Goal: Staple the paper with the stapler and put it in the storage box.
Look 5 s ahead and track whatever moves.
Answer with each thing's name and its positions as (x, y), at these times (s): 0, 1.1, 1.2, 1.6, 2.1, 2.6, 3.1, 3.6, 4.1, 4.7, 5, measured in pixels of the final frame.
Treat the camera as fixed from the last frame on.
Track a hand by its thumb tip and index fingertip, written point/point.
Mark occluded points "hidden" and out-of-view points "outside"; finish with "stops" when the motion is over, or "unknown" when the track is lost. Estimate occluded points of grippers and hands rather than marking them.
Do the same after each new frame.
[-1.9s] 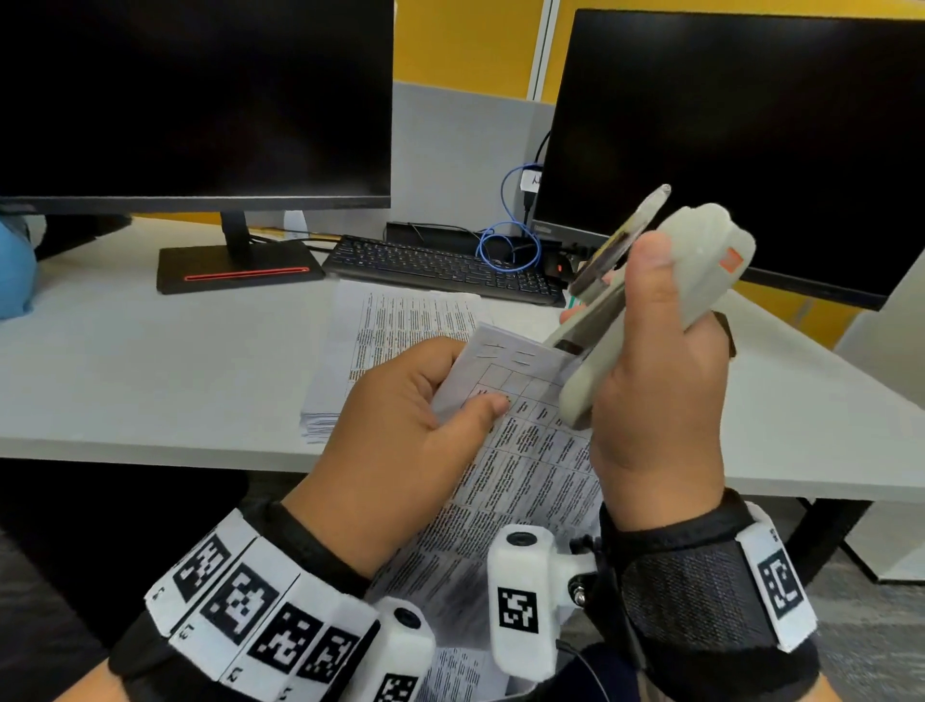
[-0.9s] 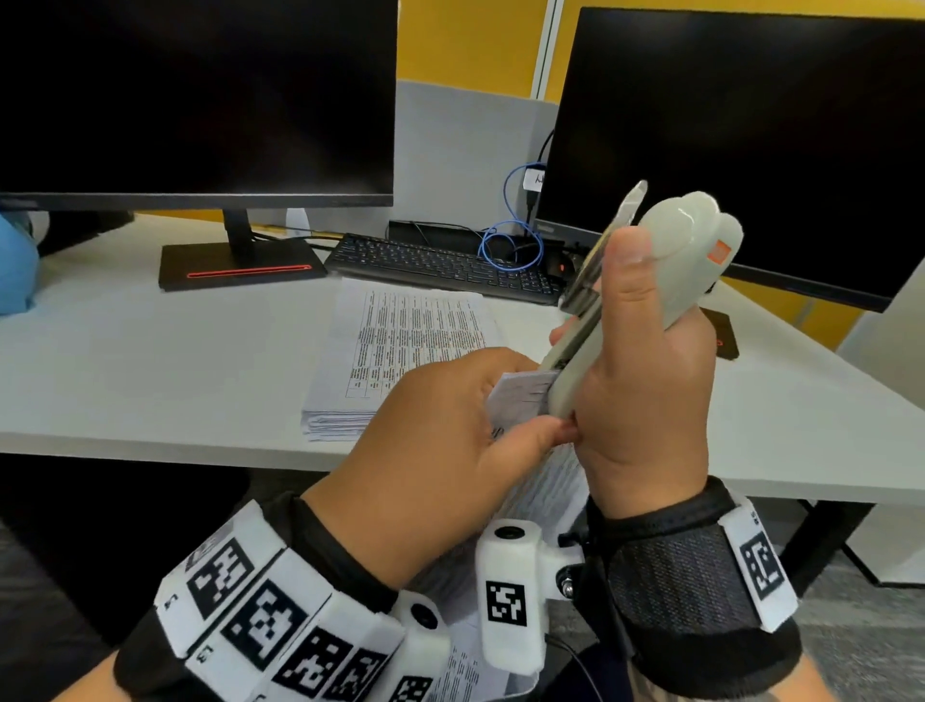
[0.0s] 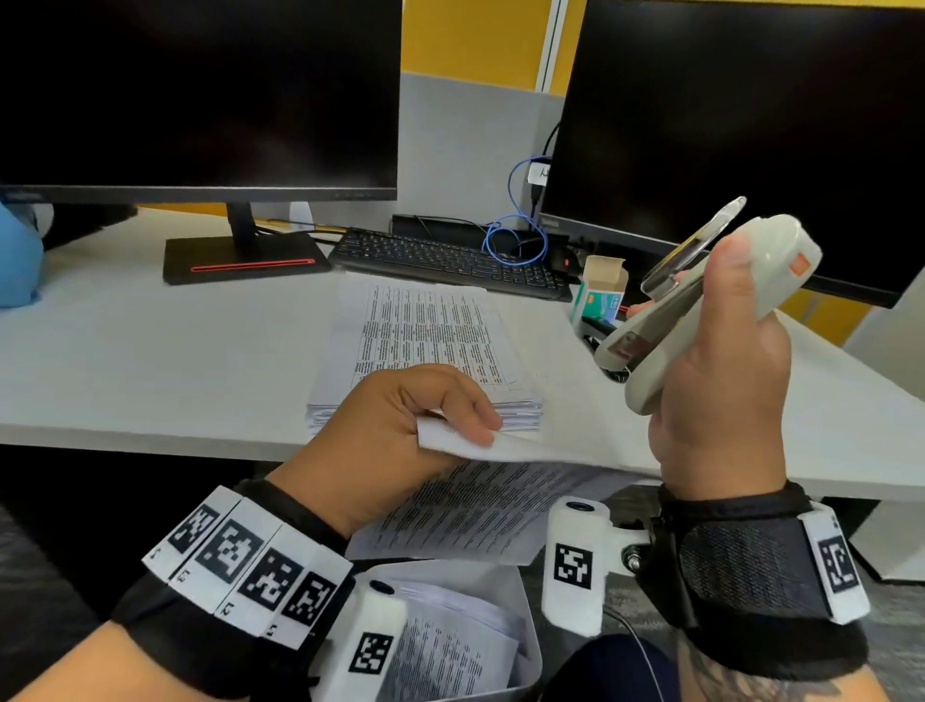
light grey stapler: (704, 301) (578, 400) (568, 408) stops
set of printed sheets: (484, 492) (459, 492) (457, 497) (460, 579) (456, 578) (454, 607) (433, 651) stops
set of printed sheets: (423, 336) (423, 336) (423, 336) (423, 336) (423, 336) (423, 336) (423, 336) (423, 336) (426, 339) (444, 347) (438, 365)
left hand: (494, 455)/(497, 447) (436, 406)/(426, 407) (431, 407)/(421, 409) (431, 481)/(432, 482) (421, 470)/(439, 471) (400, 511)/(434, 494) (451, 404)/(464, 398) (406, 404)/(403, 382) (408, 404)/(401, 383) (397, 386)/(407, 383) (485, 419)/(472, 423)
right hand: (723, 235)/(673, 251) (519, 406)/(524, 376) (512, 464)/(513, 439) (540, 493)/(509, 503) (530, 499)/(500, 503) (525, 535)/(513, 529) (526, 412)/(511, 415) (546, 390)/(527, 368) (542, 394)/(521, 370) (556, 372)/(550, 370) (481, 455)/(455, 406)

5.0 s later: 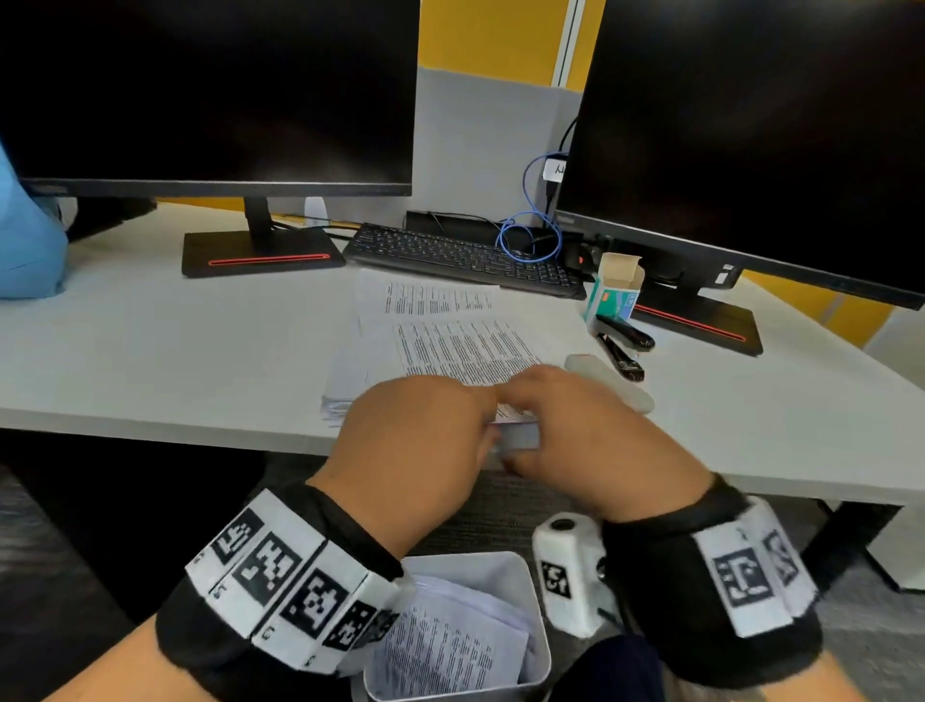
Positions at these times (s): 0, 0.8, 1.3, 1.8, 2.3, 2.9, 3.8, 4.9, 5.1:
light grey stapler: (610, 384) (610, 384) (608, 380) (687, 280) (615, 298) (635, 294) (706, 298) (723, 298) (740, 340)
set of printed sheets: (455, 359) (478, 429) (465, 459) (473, 461) (486, 498) (530, 478) (519, 452) (524, 465) (508, 443)
left hand: (500, 414)/(487, 418) (407, 396)/(421, 363) (414, 378)/(427, 348) (431, 358)/(445, 370) (513, 393)/(486, 429) (545, 409)/(540, 417) (505, 368)/(505, 331) (479, 393)/(530, 386) (462, 389)/(492, 399)
right hand: (495, 451)/(469, 401) (472, 436)/(475, 395) (607, 391)/(620, 404) (656, 284)/(670, 277) (611, 247)/(564, 270) (601, 247)/(567, 282) (740, 254)/(669, 252) (719, 256)/(654, 290) (737, 306)/(665, 322)

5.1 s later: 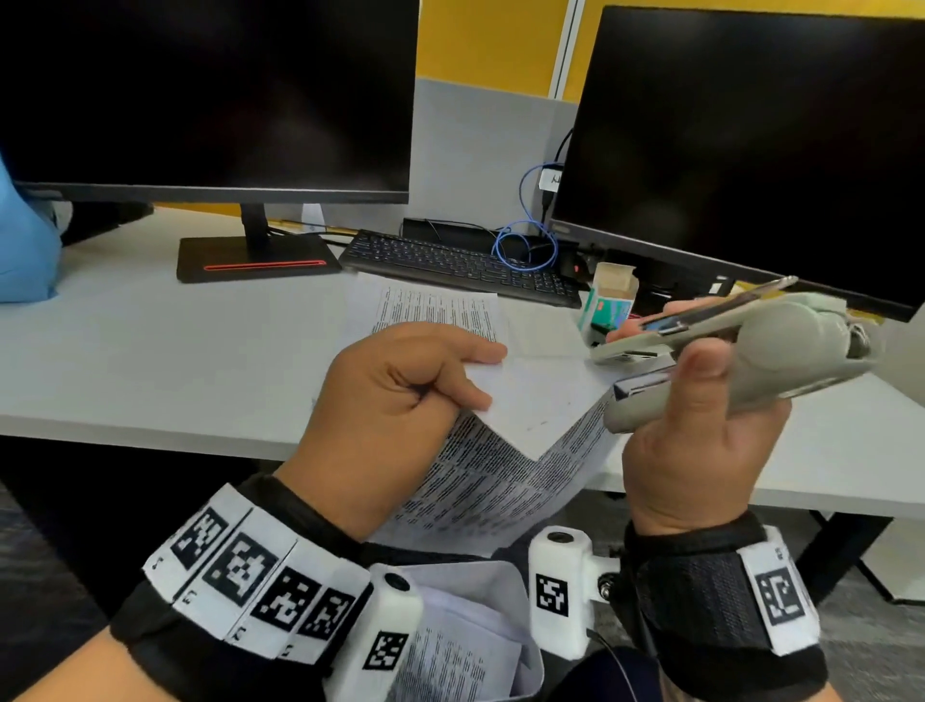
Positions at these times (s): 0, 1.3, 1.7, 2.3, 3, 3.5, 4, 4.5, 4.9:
light grey stapler: (730, 355) (663, 299) (644, 312) (711, 314) (608, 396) (587, 420) stops
set of printed sheets: (499, 456) (526, 487) (512, 493) (502, 484) (476, 511) (479, 510) (472, 568) (458, 606) (441, 654)
left hand: (455, 399)/(484, 410) (540, 405)/(535, 362) (509, 416)/(532, 400) (459, 429)/(484, 444) (434, 391)/(438, 399) (431, 413)/(442, 407) (432, 483)/(448, 479) (407, 520)/(428, 496) (449, 445)/(458, 446)
right hand: (727, 321)/(657, 334) (651, 242)/(590, 270) (643, 258)/(584, 288) (746, 256)/(690, 259) (586, 380)/(586, 378) (536, 397)/(544, 372) (542, 511)/(545, 530) (517, 543)/(500, 538) (505, 470)/(486, 473)

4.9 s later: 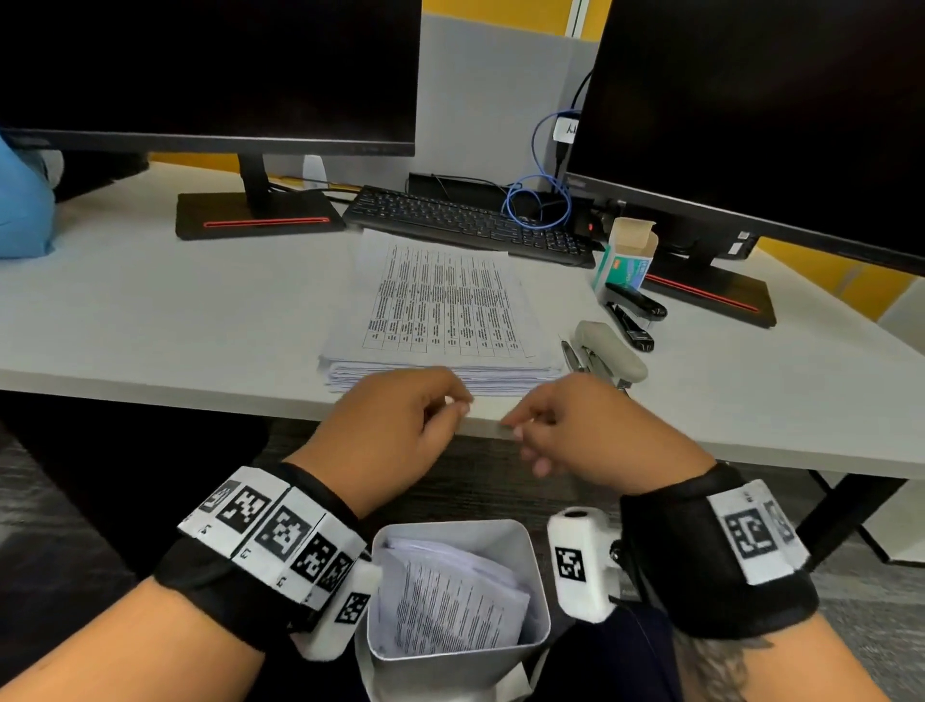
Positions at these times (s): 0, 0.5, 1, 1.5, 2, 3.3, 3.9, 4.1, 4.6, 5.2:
set of printed sheets: (441, 300) (441, 300) (441, 300) (447, 298) (448, 296) (488, 365) (485, 423) (470, 556) (461, 538) (458, 542)
left hand: (461, 403)/(470, 404) (412, 365)/(390, 329) (414, 366)/(365, 317) (415, 364)/(370, 324) (414, 365)/(373, 322) (390, 352)/(334, 320) (397, 350)/(403, 316) (397, 341)/(410, 333) (423, 609)/(436, 536) (413, 530)/(398, 479)
right hand: (518, 429)/(498, 431) (555, 360)/(529, 343) (529, 361)/(536, 341) (552, 342)/(543, 351) (564, 362)/(543, 340) (585, 422)/(576, 328) (576, 387)/(566, 349) (572, 391)/(576, 388) (507, 590)/(480, 526) (507, 502)/(531, 478)

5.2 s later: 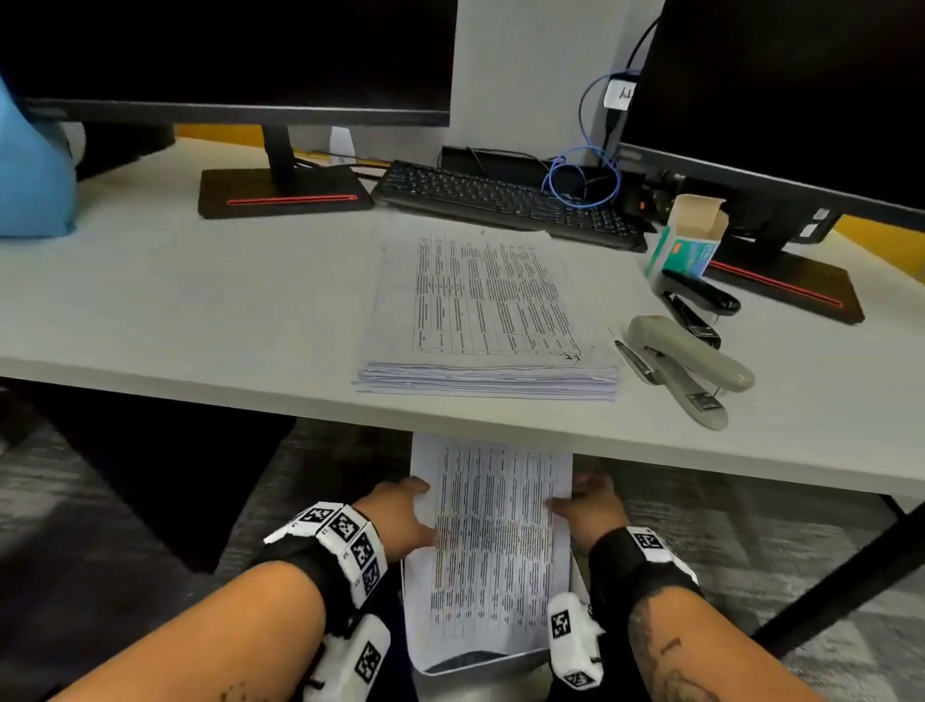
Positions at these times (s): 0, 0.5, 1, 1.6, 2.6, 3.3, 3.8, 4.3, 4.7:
light grey stapler: (684, 366) (684, 366) (685, 378) (686, 387) (792, 132) (840, 146) outside outside (914, 142)
set of printed sheets: (488, 547) (503, 549) (571, 463) (522, 395) (615, 416) (663, 419) (640, 424) (656, 436) (648, 447)
left hand: (441, 534)/(426, 476) (437, 513)/(440, 478) (491, 389)/(493, 357) (449, 259)/(469, 262) (638, 293)/(585, 351) (695, 335)/(667, 336) (588, 311)/(620, 343) (649, 289)/(663, 263) (662, 299)/(667, 266)
right hand: (541, 505)/(567, 481) (575, 547)/(555, 521) (725, 405)/(684, 379) (646, 343)/(665, 339) (801, 4)/(707, 86) (861, 13)/(738, 125) outside/(837, 199) outside/(905, 115) outside/(803, 85)

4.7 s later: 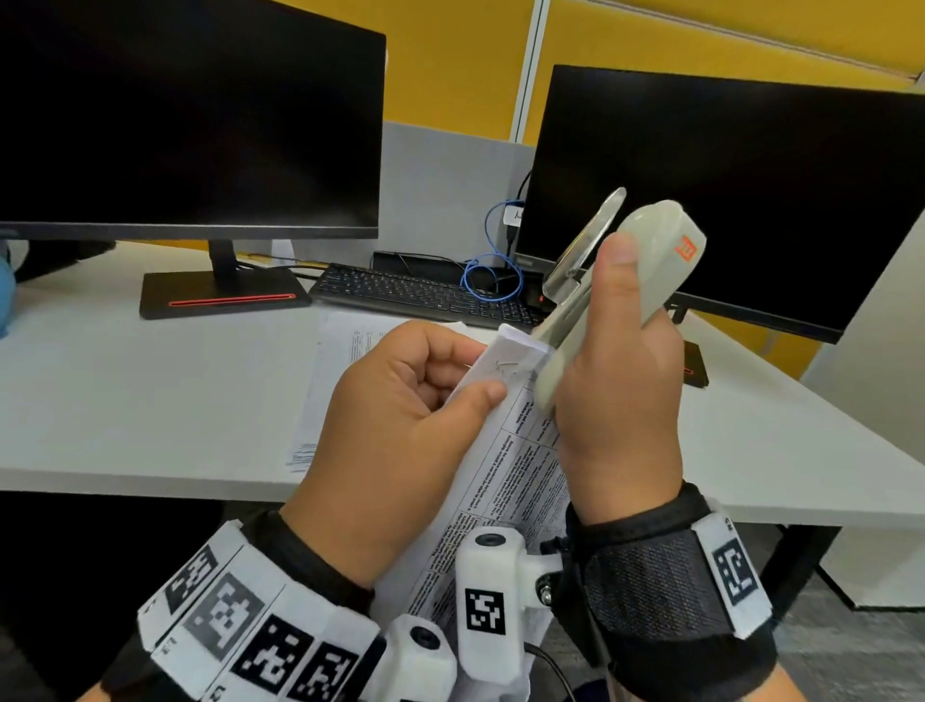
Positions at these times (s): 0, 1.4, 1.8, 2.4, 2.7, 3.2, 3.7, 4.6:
light grey stapler: (614, 297) hidden hidden (592, 308) (595, 311) (595, 314) (582, 335) (584, 408)
set of printed sheets: (491, 485) (462, 480) (461, 482) (467, 486) (470, 487) (477, 503) (485, 503) (441, 473)
left hand: (503, 386)/(494, 367) (461, 420)/(461, 422) (446, 427)/(466, 422) (478, 391)/(476, 378) (477, 388)/(470, 382) (553, 461)/(516, 391) (490, 456)/(496, 411) (414, 404)/(412, 397)

